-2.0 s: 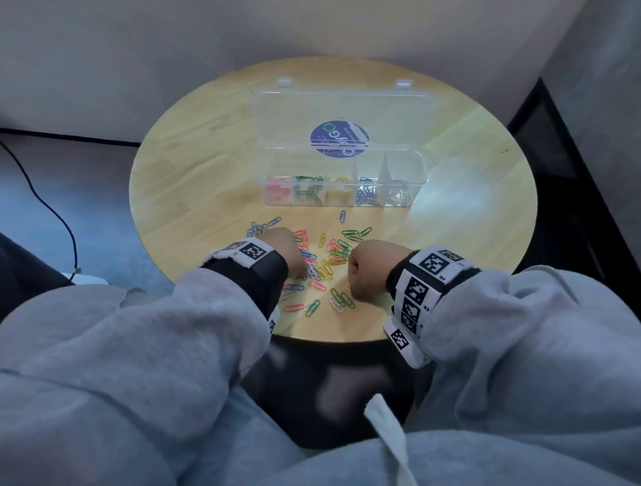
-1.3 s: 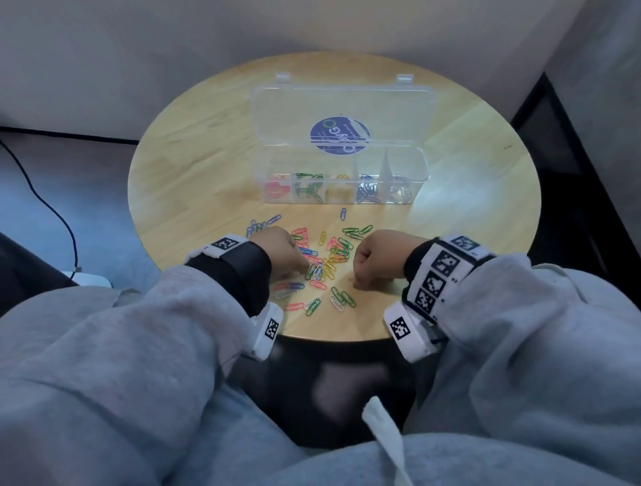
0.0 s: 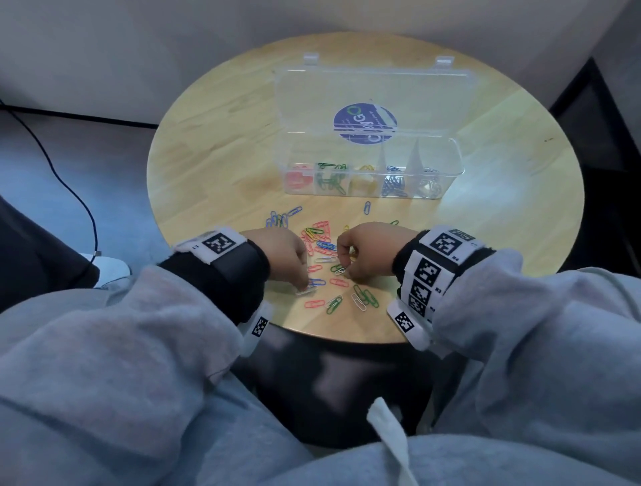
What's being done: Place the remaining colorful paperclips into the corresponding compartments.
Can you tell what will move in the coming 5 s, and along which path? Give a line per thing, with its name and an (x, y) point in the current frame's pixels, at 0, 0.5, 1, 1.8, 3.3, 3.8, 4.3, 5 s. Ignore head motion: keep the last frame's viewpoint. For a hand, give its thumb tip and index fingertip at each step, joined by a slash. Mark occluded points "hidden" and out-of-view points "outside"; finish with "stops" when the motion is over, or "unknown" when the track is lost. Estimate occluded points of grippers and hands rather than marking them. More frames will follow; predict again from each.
bunch of white paperclips: hidden hidden hidden hidden (285, 187) (276, 187) (289, 199) (324, 193)
bunch of white paperclips: hidden (389, 261) (389, 263) hidden (348, 239) hidden hidden (394, 216)
left hand: (306, 284)/(302, 276) (312, 292)/(306, 278) (314, 287)/(308, 283) (328, 296)/(338, 292) (280, 188)/(298, 174) (271, 178)/(289, 170) (287, 174)/(308, 175) (318, 147)/(349, 168)
right hand: (345, 268)/(343, 264) (376, 255)/(377, 256) (384, 260)/(372, 268) (355, 298)/(356, 286) (330, 260)/(332, 255) (331, 245)/(322, 252) (337, 261)/(330, 262) (386, 199)/(377, 197)

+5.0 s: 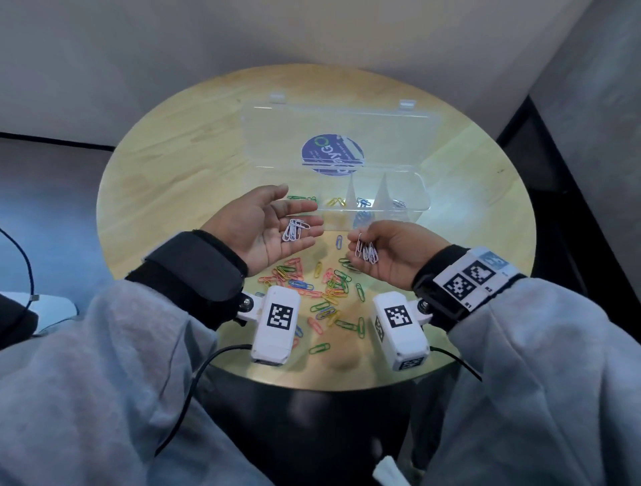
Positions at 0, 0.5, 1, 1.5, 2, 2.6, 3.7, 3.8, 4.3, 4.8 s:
bunch of white paperclips: (294, 229) (348, 192) (398, 206) stops
bunch of white paperclips: (367, 252) (426, 195) (398, 206) stops
left hand: (288, 188)/(320, 208) (351, 142)/(379, 166) (404, 124)/(422, 153) (315, 243)/(315, 245) (235, 257)/(233, 243) (256, 270)/(254, 262) (263, 272)/(259, 267) (263, 274)/(258, 273) (263, 276)/(259, 276) (260, 278)/(268, 275)
right hand: (359, 238)/(350, 237) (439, 175)/(416, 170) (436, 168)/(423, 169) (402, 237)/(393, 238) (354, 239)/(332, 232) (366, 247)/(358, 253) (325, 271)/(320, 275) (316, 286)/(313, 282) (309, 285)/(305, 285) (307, 294)/(307, 292)

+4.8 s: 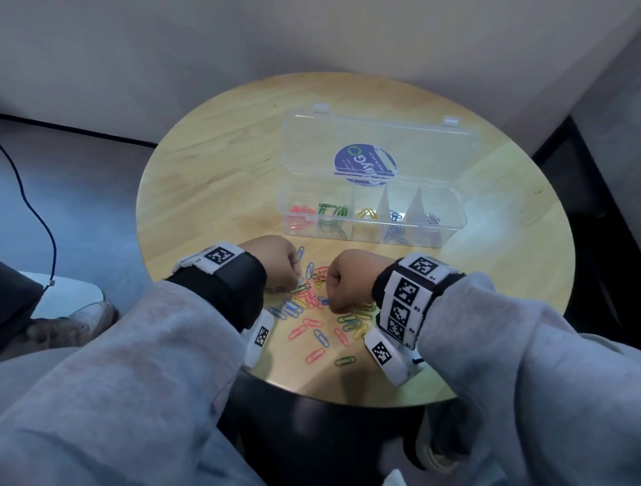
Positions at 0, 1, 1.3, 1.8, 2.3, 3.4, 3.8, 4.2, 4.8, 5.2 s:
bunch of blue paperclips: hidden (383, 303) hidden hidden hidden hidden hidden (382, 291) hidden hidden
left hand: (289, 284)/(298, 282) (271, 314)/(287, 307) (282, 311)/(298, 297) (291, 308)/(299, 298) (293, 306)/(296, 303) (301, 300)/(292, 294) (295, 309)/(293, 307) (299, 262)/(291, 253) (309, 264)/(289, 260) (313, 269)/(296, 262)
right hand: (336, 304)/(336, 302) (350, 297)/(364, 294) (356, 318)/(349, 313) (352, 317)/(353, 309) (349, 322)/(345, 310) (359, 322)/(357, 312) (369, 312)/(367, 312) (372, 284)/(383, 278) (343, 298)/(356, 292) (318, 338)/(332, 327)

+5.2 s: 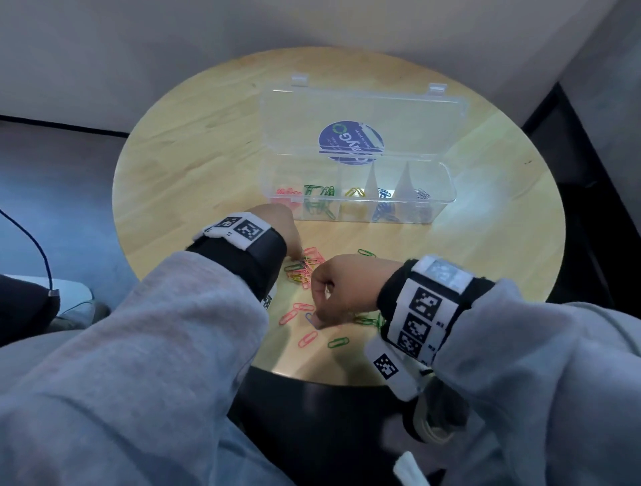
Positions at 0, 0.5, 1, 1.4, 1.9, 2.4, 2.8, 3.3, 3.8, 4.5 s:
bunch of blue paperclips: hidden hidden hidden (269, 223) (242, 202) (235, 209) (245, 207) (308, 221) (349, 184) (389, 194)
bunch of blue paperclips: hidden hidden hidden hidden (351, 255) (372, 253) (389, 251) (410, 249) (433, 199) (389, 194)
left hand: (301, 252)/(284, 246) (290, 251)/(277, 247) (280, 234)/(272, 231) (271, 219)/(276, 214) (259, 178)/(253, 186) (244, 174)/(250, 187) (254, 174)/(265, 187) (317, 189)/(339, 203) (354, 140)/(385, 164) (388, 123)/(403, 142)
right hand: (309, 321)/(322, 309) (328, 311)/(319, 312) (324, 308)/(323, 305) (339, 286)/(340, 289) (331, 252)/(338, 239) (305, 250)/(291, 238) (318, 248)/(316, 247) (394, 244)/(401, 234) (441, 183)/(418, 177) (429, 146)/(406, 154)

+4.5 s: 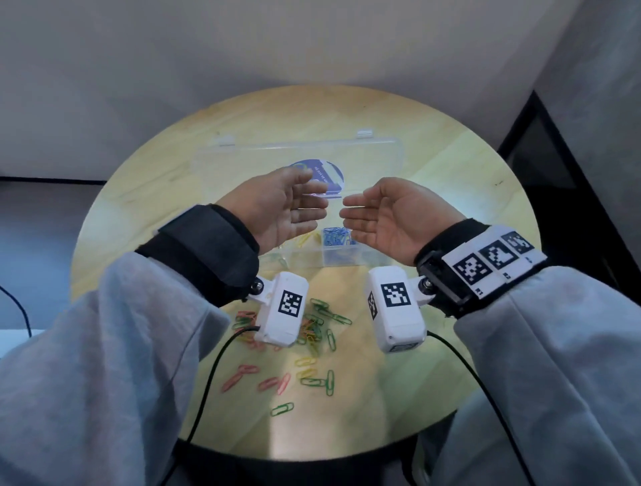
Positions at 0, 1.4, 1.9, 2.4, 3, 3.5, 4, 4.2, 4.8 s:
bunch of yellow paperclips: hidden hidden (342, 314) hidden hidden hidden (351, 290) (345, 318) hidden
left hand: (312, 175)/(332, 192) (274, 321)/(279, 323) (260, 297)/(281, 295) (307, 345)/(315, 336) (298, 347)/(298, 341) (275, 317)/(273, 313) (264, 311)/(262, 316) (224, 329)/(233, 320) (248, 335)/(250, 329)
right hand: (359, 193)/(339, 202) (335, 341)/(328, 338) (335, 303)/(340, 310) (335, 299)/(336, 303) (320, 324)/(312, 321) (321, 328)/(316, 329) (338, 284)/(352, 297) (327, 310)/(322, 314) (304, 368)/(300, 357)

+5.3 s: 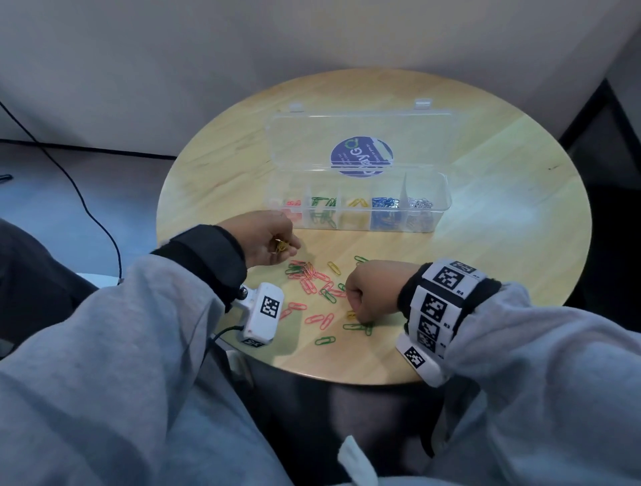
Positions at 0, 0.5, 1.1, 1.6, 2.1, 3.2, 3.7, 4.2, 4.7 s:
bunch of yellow paperclips: (279, 245) hidden hidden hidden hidden (353, 203) stops
bunch of yellow paperclips: hidden (374, 249) hidden hidden hidden (370, 187) (354, 203) stops
left hand: (286, 237)/(288, 235) (301, 260)/(299, 246) (308, 280)/(309, 272) (311, 265)/(313, 261) (310, 250)/(310, 248) (365, 144)/(367, 167) (331, 215)/(341, 211) (322, 287)/(326, 268) (340, 292)/(327, 273)
right hand: (360, 308)/(357, 311) (367, 250)/(351, 247) (338, 253)/(350, 261) (331, 265)/(344, 268) (339, 247)/(346, 252) (383, 159)/(366, 163) (371, 199)/(362, 199) (361, 279)/(357, 272) (361, 278)/(363, 274)

